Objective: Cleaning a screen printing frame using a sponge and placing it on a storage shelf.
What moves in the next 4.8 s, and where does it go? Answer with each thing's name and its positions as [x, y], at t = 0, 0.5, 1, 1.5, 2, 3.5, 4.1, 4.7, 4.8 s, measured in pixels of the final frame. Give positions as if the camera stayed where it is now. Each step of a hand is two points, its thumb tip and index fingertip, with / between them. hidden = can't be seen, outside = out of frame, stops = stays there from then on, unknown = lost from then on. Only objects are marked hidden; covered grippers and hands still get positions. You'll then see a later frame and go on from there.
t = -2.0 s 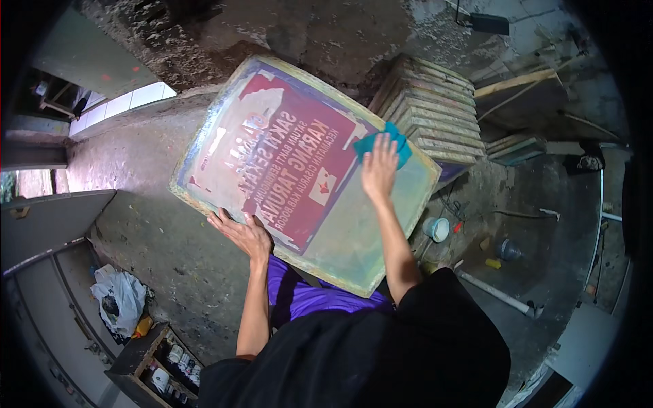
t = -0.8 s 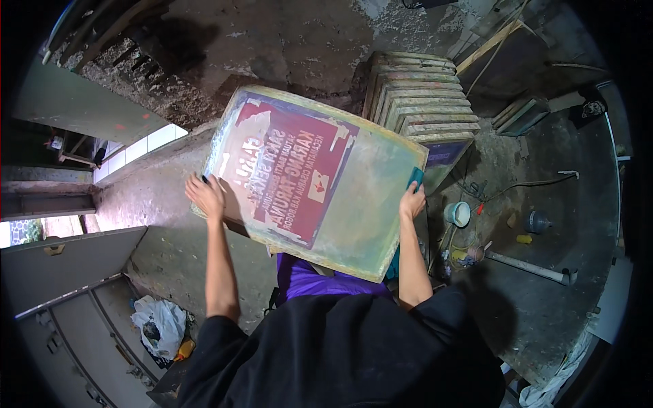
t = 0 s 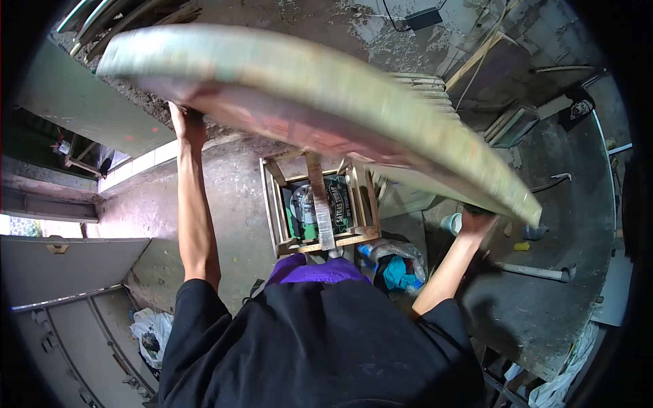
wooden screen printing frame with red stencil: [326, 128] [331, 200] [329, 197] [331, 196] [324, 190] [314, 184] stops
teal sponge cloth: [477, 209] [449, 220] [424, 237] [420, 245] [374, 193] [273, 198] [298, 139] [279, 202] [280, 221]
left hand: [172, 104]/[193, 91] [230, 186]/[228, 162] [245, 184]/[242, 159] [252, 175]/[250, 151] [245, 192]/[233, 181] [242, 205]/[234, 195] stops
right hand: [495, 200]/[488, 184] [442, 229]/[448, 223] [417, 236]/[430, 240] [417, 241]/[426, 248] [376, 189]/[382, 189] [271, 208]/[258, 197] [282, 151]/[279, 135] [279, 214]/[266, 201] [285, 234]/[268, 224]

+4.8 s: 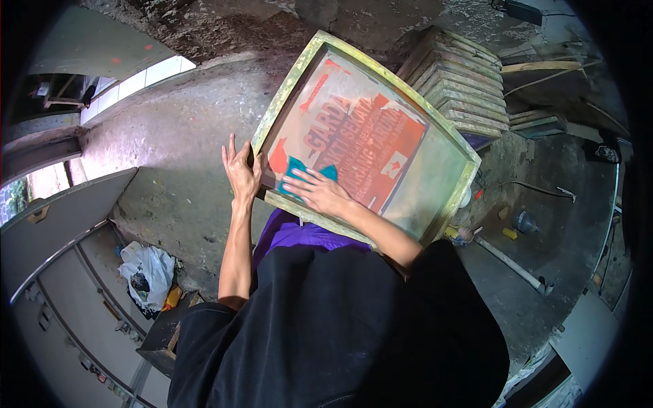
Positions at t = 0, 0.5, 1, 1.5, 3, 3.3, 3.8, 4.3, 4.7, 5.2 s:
wooden screen printing frame with red stencil: [360, 144] [358, 148] [361, 146] [361, 145] [369, 157] stops
teal sponge cloth: [306, 177] [326, 171] [303, 141] [291, 169] [370, 122] [402, 147] [404, 92] [385, 88] [421, 117] [397, 92]
right hand: [310, 194]/[292, 181] [316, 188]/[298, 175] [293, 165]/[277, 150] [290, 185]/[271, 172] [361, 130]/[369, 110] [377, 147]/[387, 132] [403, 103]/[408, 87] [382, 89]/[385, 85] [422, 113]/[426, 113] [399, 99]/[399, 95]

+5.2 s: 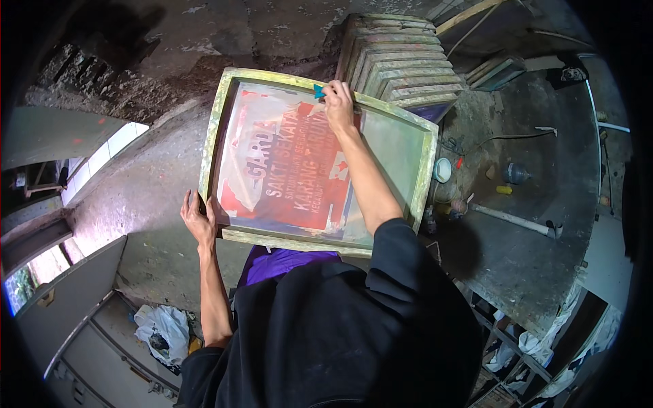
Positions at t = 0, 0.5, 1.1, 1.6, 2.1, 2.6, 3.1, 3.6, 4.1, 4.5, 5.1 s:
teal sponge cloth: [322, 93] [352, 99] [361, 113] [348, 113] [313, 169] [297, 206] [338, 155] [380, 142] [364, 215] [373, 203] [384, 188]
right hand: [326, 98]/[325, 94] [355, 105]/[354, 100] [359, 107]/[357, 102] [349, 106]/[348, 104] [299, 182]/[298, 162] [308, 214]/[296, 193] [333, 170]/[340, 149] [373, 154]/[388, 142] [376, 222]/[378, 207] [301, 221]/[296, 216] [242, 185]/[241, 182]

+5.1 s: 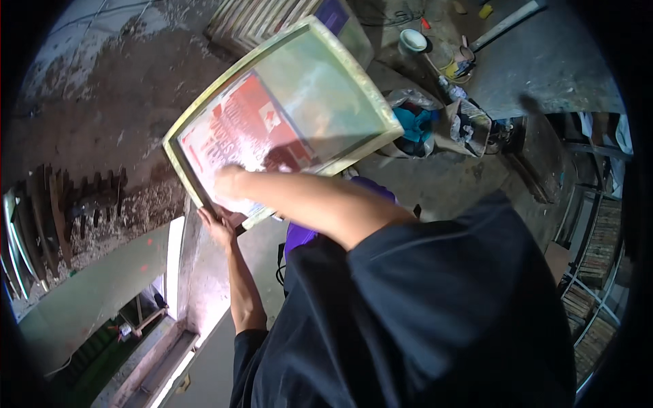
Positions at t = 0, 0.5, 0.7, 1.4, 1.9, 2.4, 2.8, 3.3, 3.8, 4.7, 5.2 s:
wooden screen printing frame with red stencil: [281, 124] [273, 131] [273, 130] [270, 135] [270, 135] [276, 141] [284, 136] [278, 137] [246, 104] [252, 169] [284, 183]
teal sponge cloth: [349, 100] [348, 84] [354, 102] [417, 154] [348, 120] [289, 78] [289, 17] stops
left hand: [218, 220]/[199, 210] [224, 216]/[202, 210] [226, 214]/[203, 208] [231, 213]/[205, 209] [229, 214]/[204, 209] [225, 226]/[203, 217] [225, 224]/[203, 216] [217, 217]/[208, 221] [177, 190]/[175, 192] [153, 179]/[138, 162] [173, 159]/[171, 142]
right hand: [225, 194]/[227, 193] [349, 94]/[344, 83] [354, 114]/[349, 102] [417, 149]/[416, 141] [334, 112]/[332, 107] [279, 48]/[274, 48] [302, 11]/[304, 12] [377, 70]/[382, 83] [402, 65]/[408, 72] [324, 175]/[351, 184] [334, 205]/[343, 200]

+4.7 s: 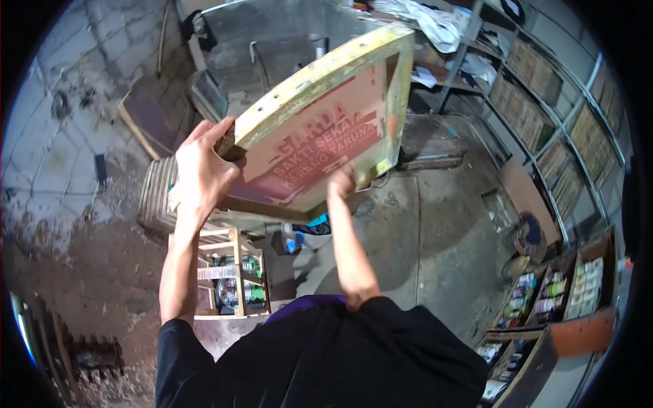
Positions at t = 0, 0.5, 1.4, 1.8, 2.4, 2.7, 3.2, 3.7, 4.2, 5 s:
wooden screen printing frame with red stencil: [316, 141] [328, 170] [414, 221] [508, 158] [532, 101] [528, 87] [525, 69] [531, 67] [536, 71] [534, 77]
left hand: [231, 164]/[230, 123] [243, 153]/[251, 122] [382, 211]/[395, 193] [442, 203]/[458, 178] [492, 157]/[494, 139] [501, 129]/[502, 115] [512, 103]/[514, 92] [518, 87]/[521, 79] [525, 89]/[529, 82] [529, 90]/[532, 82]
right hand: [341, 164]/[358, 160] [353, 206]/[353, 203] [453, 197]/[469, 215] [515, 128]/[551, 126] [524, 88]/[547, 74] [523, 76]/[541, 65] [521, 62]/[533, 54] [529, 57]/[539, 53] [534, 63]/[544, 60] [536, 66]/[544, 63]

